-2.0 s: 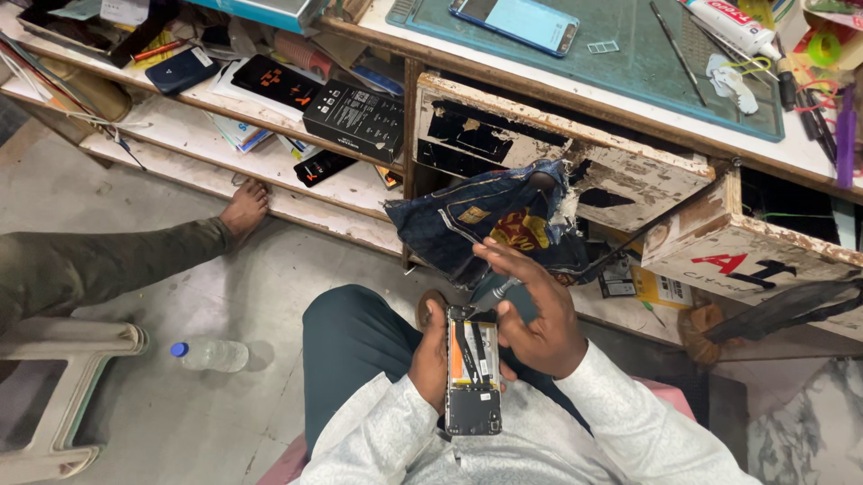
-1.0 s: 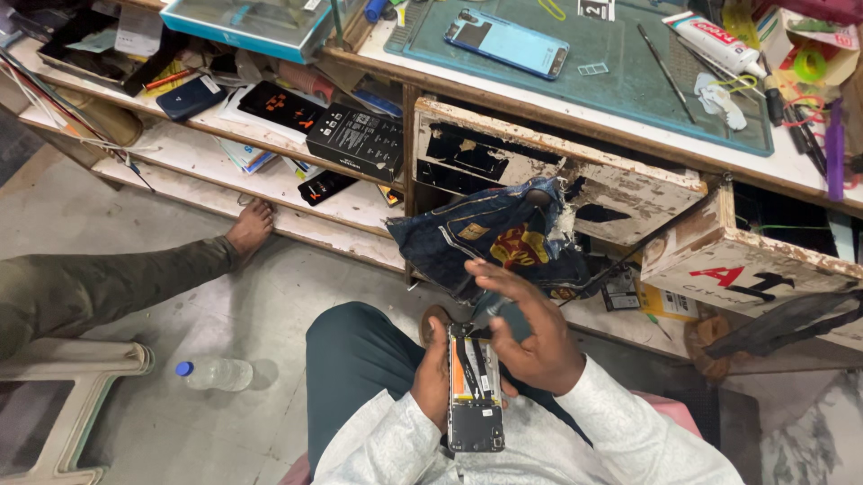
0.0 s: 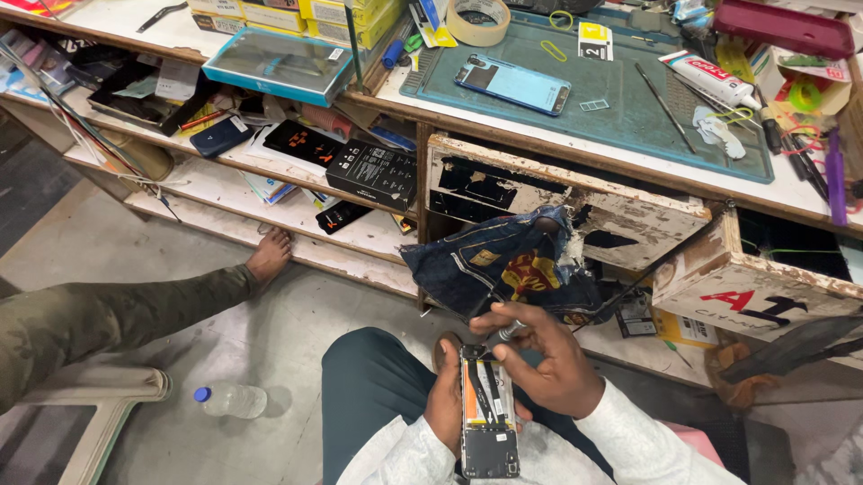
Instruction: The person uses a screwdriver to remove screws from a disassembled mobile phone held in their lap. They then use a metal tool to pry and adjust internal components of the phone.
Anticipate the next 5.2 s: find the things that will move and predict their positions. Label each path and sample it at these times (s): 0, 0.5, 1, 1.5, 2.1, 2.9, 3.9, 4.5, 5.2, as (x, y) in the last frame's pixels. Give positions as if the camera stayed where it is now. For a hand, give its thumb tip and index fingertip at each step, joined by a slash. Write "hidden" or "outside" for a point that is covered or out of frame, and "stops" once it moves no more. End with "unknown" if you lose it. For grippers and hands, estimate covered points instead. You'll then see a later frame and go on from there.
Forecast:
disassembled mobile phone: (488, 411) (486, 410) (489, 413) (493, 419) (495, 420) (496, 430) stops
grey precision screwdriver: (504, 334) (510, 329) (675, 190) (716, 84) (683, 169) (514, 340) (502, 350) (506, 342) (506, 342)
left hand: (437, 343)/(512, 372) (435, 341)/(513, 376) (442, 343)/(511, 347) (450, 346)/(517, 353) (453, 345)/(521, 355) (490, 382)/(508, 386) (485, 382)/(512, 386) (495, 386)/(515, 393) (497, 384)/(521, 398)
right hand: (501, 353)/(496, 305) (510, 347)/(512, 291) (648, 200)/(679, 169) (692, 84)/(731, 70) (658, 173)/(685, 160) (497, 353)/(516, 309) (494, 362)/(494, 333) (507, 351)/(497, 313) (516, 349)/(496, 311)

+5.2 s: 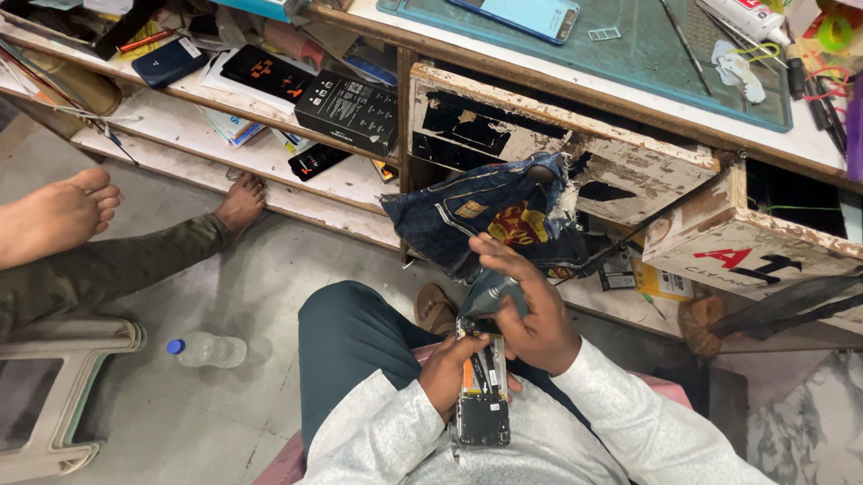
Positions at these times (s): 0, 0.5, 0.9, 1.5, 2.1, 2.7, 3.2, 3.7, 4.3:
grey precision screwdriver: (494, 292) (495, 288) (497, 290) (489, 293) (488, 288) (566, 230) outside outside outside
left hand: (481, 334)/(505, 346) (479, 333)/(503, 341) (479, 333)/(502, 341) (477, 331)/(501, 340) (477, 328)/(500, 337) (478, 328)/(499, 306) (481, 324)/(503, 304) stops
right hand: (503, 299)/(484, 260) (504, 297)/(489, 252) (499, 302)/(489, 255) (509, 299)/(482, 257) (487, 303)/(497, 243) (542, 246)/(593, 178) outside outside outside

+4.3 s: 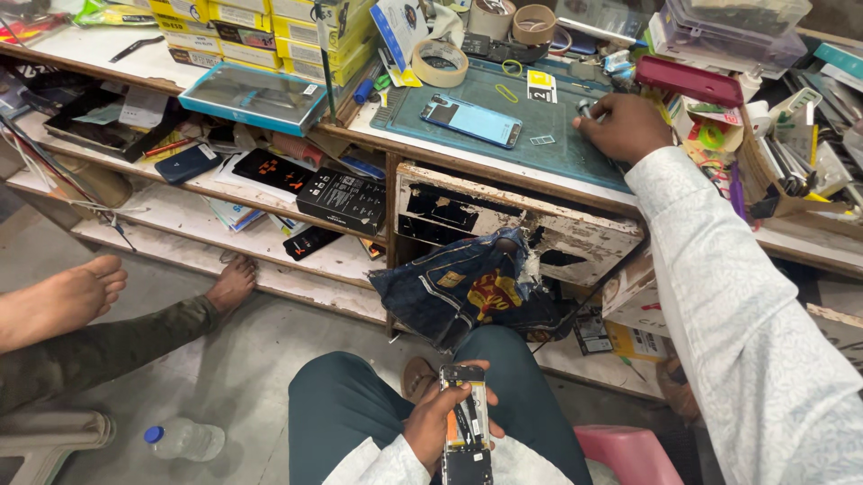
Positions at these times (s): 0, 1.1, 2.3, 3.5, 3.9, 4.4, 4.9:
disassembled mobile phone: (465, 427) (465, 423) (452, 414) (433, 402) (435, 404) stops
grey precision screwdriver: (585, 110) (584, 146) stops
left hand: (464, 384)/(483, 364) (459, 377)/(481, 357) (418, 350)/(468, 348) (388, 342)/(450, 333) (390, 344)/(452, 337) (393, 346)/(456, 344) (404, 345)/(461, 341)
right hand: (572, 122)/(590, 117) (634, 98)/(638, 92) (682, 106)/(682, 119) (475, 341)/(469, 339) (472, 344)/(469, 344) (475, 344)/(470, 347) (481, 344)/(473, 347)

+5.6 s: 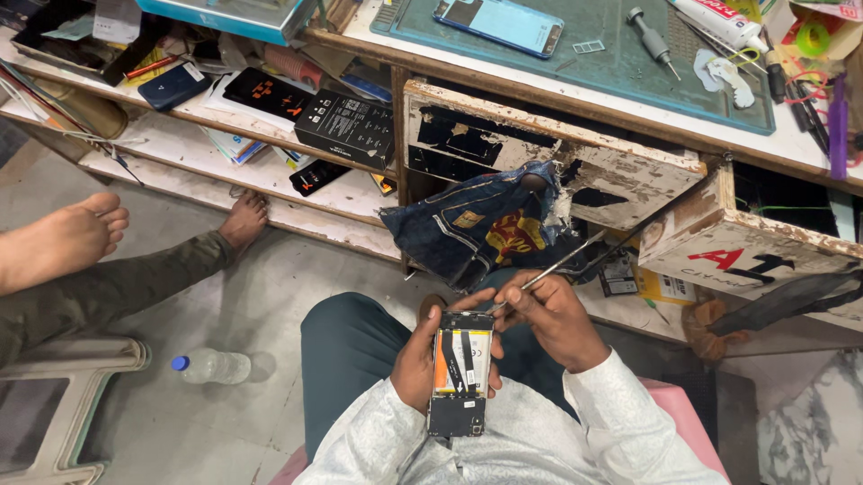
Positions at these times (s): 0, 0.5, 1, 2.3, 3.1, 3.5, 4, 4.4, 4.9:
disassembled mobile phone: (460, 373) (463, 371) (459, 368) (460, 363) (455, 356) stops
thin metal pry tool: (550, 269) (565, 305) (560, 316) (559, 327) (565, 319) (554, 324) (545, 330) (545, 338) (544, 340)
left hand: (430, 302)/(490, 294) (435, 302)/(492, 302) (413, 299)/(483, 296) (439, 320)/(480, 298) (440, 319)/(468, 282) (430, 320)/(460, 278) (425, 324)/(458, 280) (439, 335)/(458, 282) (451, 331)/(462, 285)
right hand: (513, 290)/(501, 301) (508, 300)/(498, 294) (494, 335)/(499, 325) (491, 336)/(501, 332) (521, 297)/(495, 291) (499, 316)/(493, 304) (490, 322)/(486, 311) (489, 330)/(482, 322) (488, 336)/(483, 327)

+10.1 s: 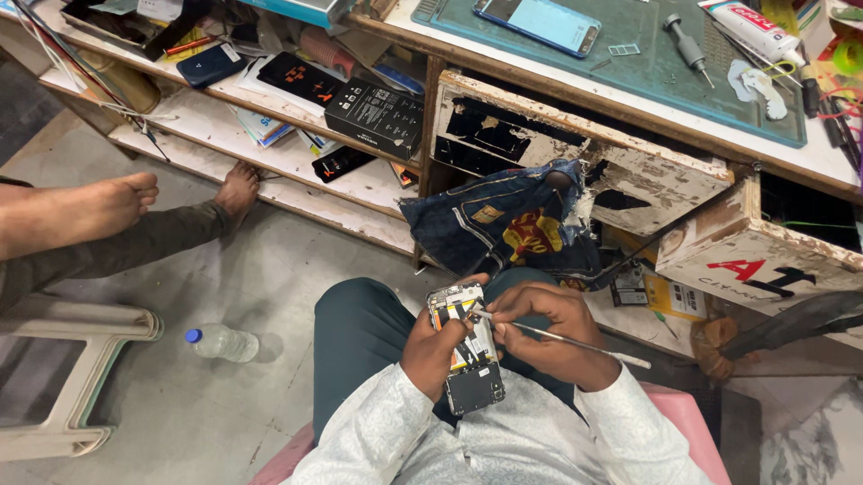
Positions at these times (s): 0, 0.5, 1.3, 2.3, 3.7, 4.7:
left hand: (466, 327)/(482, 280) (473, 328)/(482, 275) (471, 322)/(483, 282) (476, 315)/(489, 285) (480, 321)/(492, 291) (480, 322)/(491, 296)
right hand: (502, 332)/(502, 323) (498, 322)/(495, 305) (494, 330)/(491, 310) (498, 318)/(490, 296) (497, 323)/(494, 311) (500, 323)/(496, 311)

